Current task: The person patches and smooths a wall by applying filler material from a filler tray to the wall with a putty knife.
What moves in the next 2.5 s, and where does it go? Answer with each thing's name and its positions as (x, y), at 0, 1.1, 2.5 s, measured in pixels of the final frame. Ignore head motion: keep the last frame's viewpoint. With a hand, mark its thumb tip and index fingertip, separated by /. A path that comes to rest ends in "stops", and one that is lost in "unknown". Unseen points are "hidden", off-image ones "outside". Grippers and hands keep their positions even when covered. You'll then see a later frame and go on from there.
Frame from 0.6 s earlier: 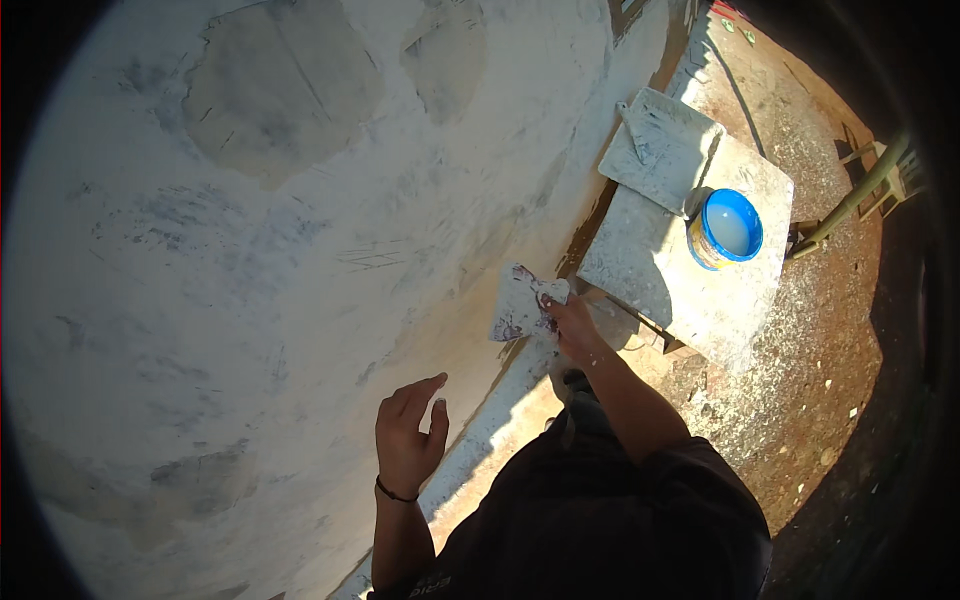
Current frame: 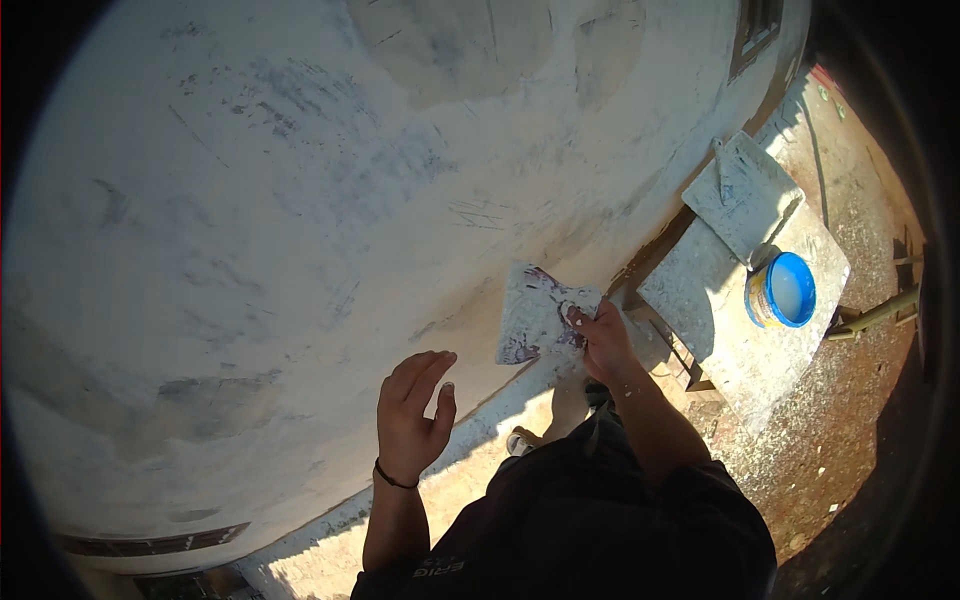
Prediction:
wide filler-covered putty knife: (543, 315) (328, 382) (48, 384)
left hand: (448, 388)/(450, 359) (252, 469)/(237, 461) (152, 485)/(125, 475)
right hand: (567, 309)/(557, 296) (341, 395)/(344, 374) (26, 384)/(26, 351)

